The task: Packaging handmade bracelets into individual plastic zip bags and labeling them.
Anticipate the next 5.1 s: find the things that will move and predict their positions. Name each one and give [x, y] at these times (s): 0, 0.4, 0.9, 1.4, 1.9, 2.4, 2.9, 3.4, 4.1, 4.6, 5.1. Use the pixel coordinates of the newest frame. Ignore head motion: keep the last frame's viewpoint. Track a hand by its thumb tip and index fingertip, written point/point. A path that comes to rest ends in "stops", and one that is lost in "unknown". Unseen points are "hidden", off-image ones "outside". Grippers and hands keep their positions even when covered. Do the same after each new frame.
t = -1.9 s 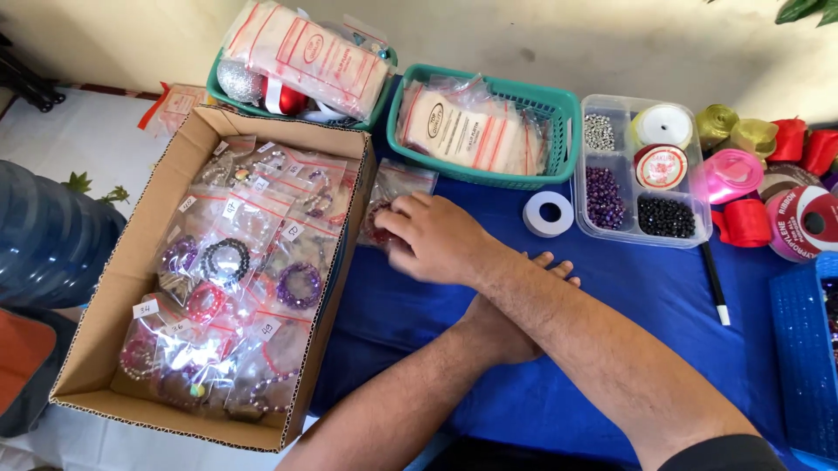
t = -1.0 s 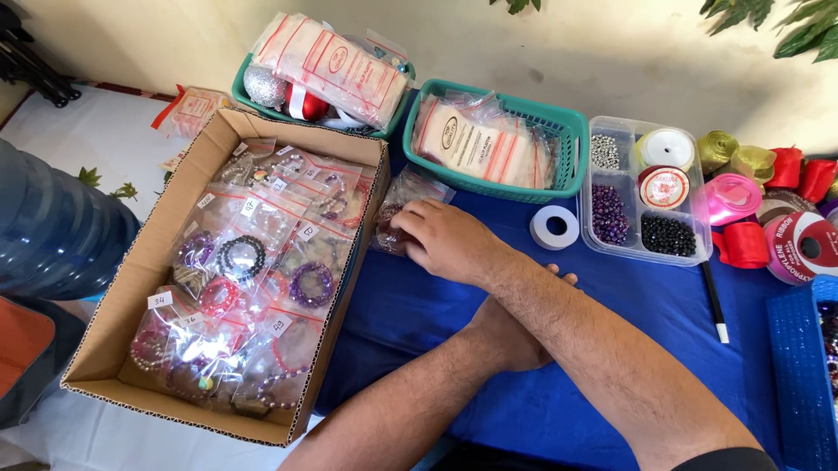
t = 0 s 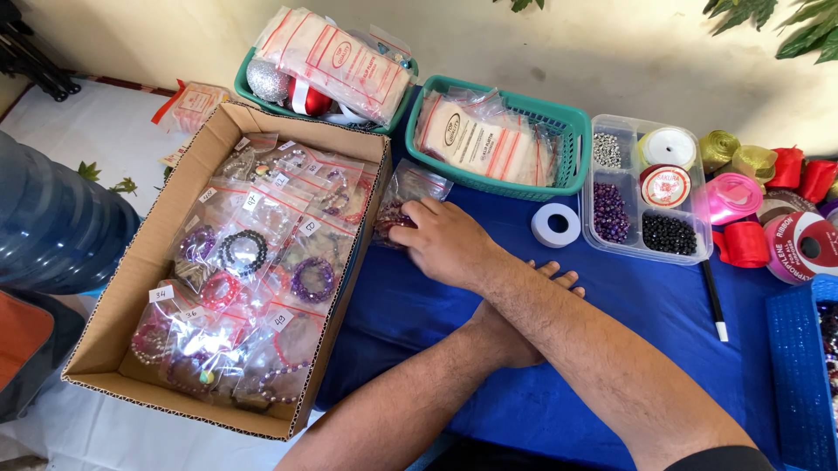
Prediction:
zip bag with purple beaded bracelet: hidden hidden hidden hidden [430, 210] [435, 223] [454, 230] [466, 232] [511, 236] stops
left hand: [566, 337]/[577, 288] [566, 337]/[577, 288] [566, 335]/[579, 287] [567, 338]/[578, 288] [566, 331]/[576, 284] [579, 381]/[587, 337] [578, 382]/[583, 337] [577, 379]/[584, 340] [527, 336]/[529, 325] [550, 317]/[551, 310] [553, 319]/[552, 313]
right hand: [412, 252]/[399, 239] [401, 253]/[398, 227] [406, 245]/[401, 216] [400, 239]/[400, 220] [426, 234]/[433, 221] [455, 263]/[447, 236] [458, 253]/[457, 218] [490, 259]/[483, 233] outside [811, 380]/[801, 358] outside

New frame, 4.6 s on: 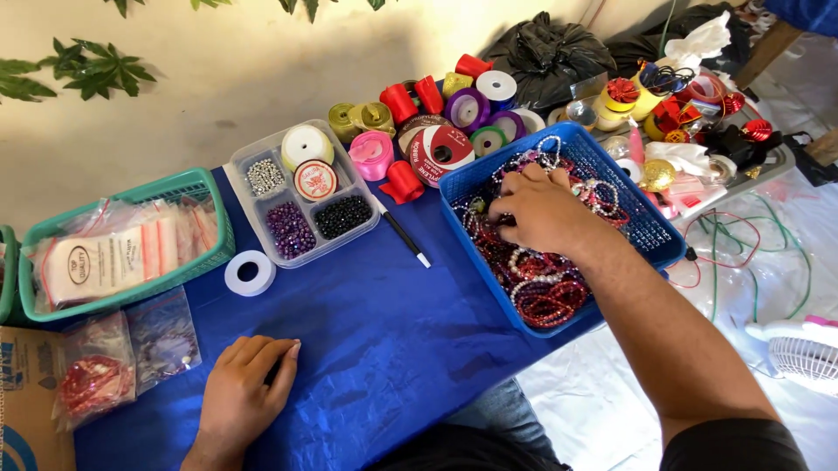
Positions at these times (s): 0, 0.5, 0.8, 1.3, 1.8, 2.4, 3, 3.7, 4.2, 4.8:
purple beaded bracelet with white bead: hidden [520, 203] [494, 172] [294, 348] [298, 353] [302, 356] [300, 349] stops
small clear zip bag: hidden hidden hidden hidden hidden hidden [209, 209] [305, 325] [296, 335] [300, 340]
left hand: [294, 353]/[290, 346] [293, 355]/[289, 350] [294, 355]/[291, 345] [299, 356]/[279, 317] [236, 298]/[221, 287] [230, 230]/[216, 213] [177, 219]/[164, 215] [302, 328]/[293, 300] [300, 329]/[286, 293] [308, 337]/[283, 297]
right hand: [507, 239]/[496, 226] [526, 189]/[522, 174] [506, 158]/[512, 141] [316, 328]/[315, 308] [308, 335]/[313, 314] [316, 338]/[316, 315] [308, 323]/[311, 305] [315, 311]/[336, 312] [311, 320]/[307, 320] [321, 314]/[312, 321]

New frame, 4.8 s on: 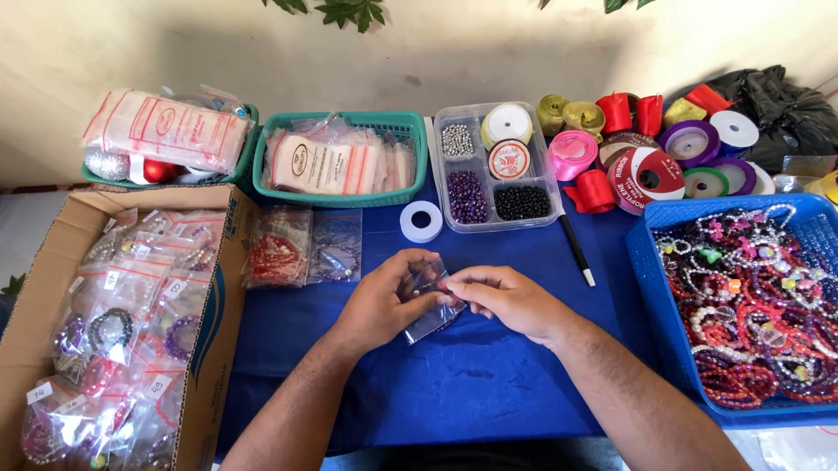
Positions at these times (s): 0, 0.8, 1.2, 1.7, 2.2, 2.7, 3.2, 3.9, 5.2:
purple beaded bracelet with white bead: [435, 309] [435, 309] [440, 302] [457, 265] [457, 280] [439, 289] [447, 312] [443, 319] [449, 325]
small clear zip bag: [431, 302] [423, 292] [423, 290] [428, 289] [440, 311] [440, 288] [447, 299] [443, 308] [449, 316]
left hand: [440, 303]/[431, 258] [430, 279]/[428, 256] [426, 270]/[422, 244] [429, 277]/[424, 241] [442, 300]/[440, 255] [425, 275]/[429, 249] [432, 277]/[439, 276] [425, 274]/[428, 278] [434, 279]/[439, 280]
right hand: [459, 288]/[443, 290] [460, 283]/[457, 255] [452, 313]/[461, 297] [471, 273]/[472, 266] [476, 268]/[471, 257] [462, 278]/[462, 251] [469, 266]/[463, 258] [462, 276]/[464, 280] [454, 283]/[453, 286]

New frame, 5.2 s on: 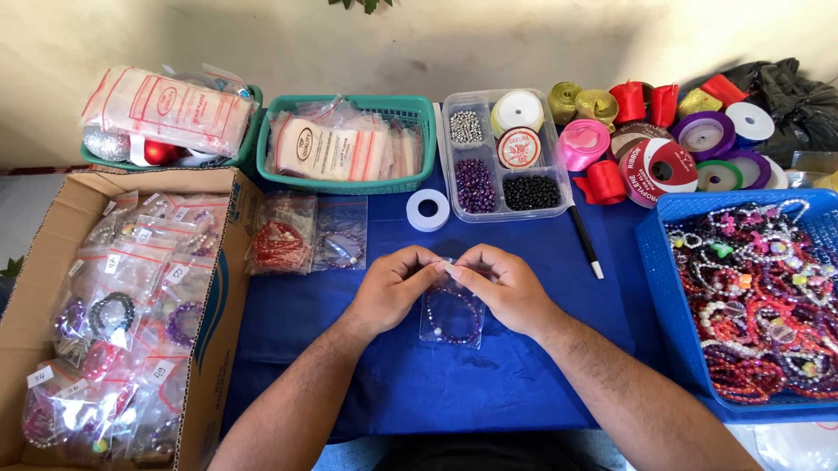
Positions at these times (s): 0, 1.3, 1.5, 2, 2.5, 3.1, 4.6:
purple beaded bracelet with white bead: [452, 315] [447, 305] [445, 301] [450, 283] [391, 249] [355, 241] [346, 243]
small clear zip bag: [452, 306] [448, 293] [445, 289] [449, 270] [387, 233] [352, 232] [347, 235]
left hand: [437, 268]/[442, 269] [424, 262]/[430, 266] [420, 257]/[424, 263] [414, 247]/[426, 243] [480, 341]/[466, 274] [484, 341]/[471, 264] [464, 329]/[463, 263]
right hand: [457, 273]/[456, 275] [461, 265]/[460, 266] [468, 259]/[466, 264] [464, 274]/[475, 232] [398, 236]/[395, 229] [364, 242]/[367, 219] [666, 238]/[666, 228]

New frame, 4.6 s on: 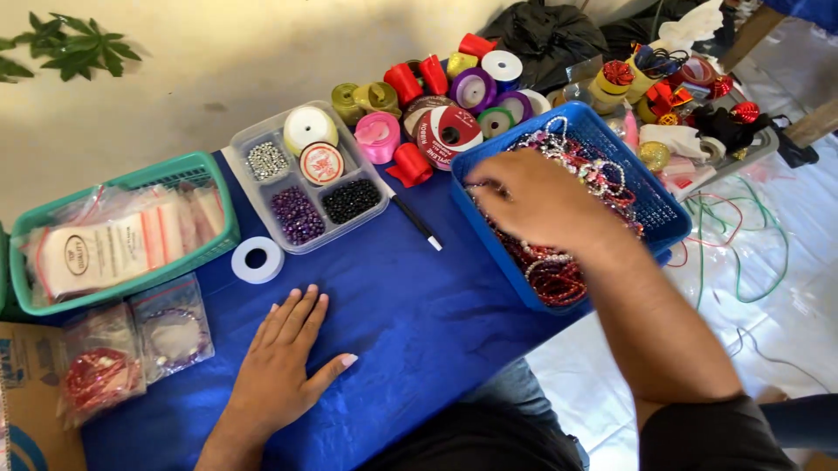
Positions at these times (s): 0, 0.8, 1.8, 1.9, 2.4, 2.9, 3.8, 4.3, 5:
red and white beaded coil bracelet: hidden [538, 207] [549, 178] [547, 171] [445, 231] [318, 313] [313, 319] [304, 325] [304, 328]
left hand: [350, 358]/[321, 294] [355, 358]/[327, 295] [358, 358]/[328, 295] [358, 358]/[329, 295] [334, 334]/[316, 292] [318, 341]/[333, 341] [324, 357]/[322, 339] [306, 352]/[301, 337] [292, 354]/[282, 344]
right hand: [476, 195]/[476, 185] [539, 204]/[542, 198] [553, 146]/[567, 136] [551, 136]/[564, 127] [471, 223]/[489, 203] [309, 275]/[308, 262] [313, 296]/[301, 289] [333, 330]/[305, 306] [330, 350]/[325, 329]

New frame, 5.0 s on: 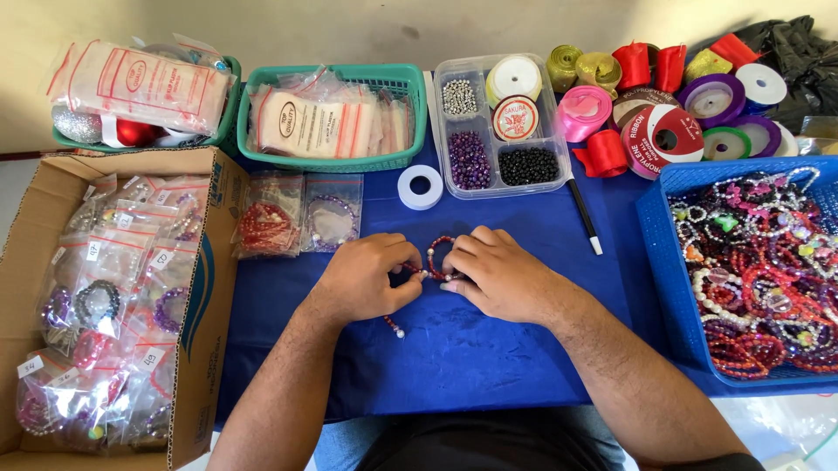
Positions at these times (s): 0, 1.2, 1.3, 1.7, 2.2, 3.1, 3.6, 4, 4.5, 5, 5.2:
red and white beaded coil bracelet: [435, 264] [455, 257] [467, 236] [477, 213] [451, 263] [446, 276] [462, 232] [451, 243] [437, 245] [428, 264] [426, 267]
left hand: [418, 281]/[412, 269] [419, 246]/[415, 241] [426, 249]/[419, 243] [429, 255]/[421, 241] [440, 272]/[444, 251] [440, 269]/[428, 249] [435, 252]/[435, 221] [442, 249]/[455, 245] [427, 238]/[432, 243] [432, 260]/[413, 233] [425, 261]/[403, 223]
right hand: [448, 294]/[451, 274] [476, 232]/[480, 267] [499, 202]/[493, 237] [523, 181]/[493, 198] [454, 239]/[442, 264] [453, 245]/[451, 280] [488, 203]/[473, 234] [473, 215]/[462, 250] [463, 227]/[451, 241] [456, 268]/[472, 273] [463, 273]/[472, 273]

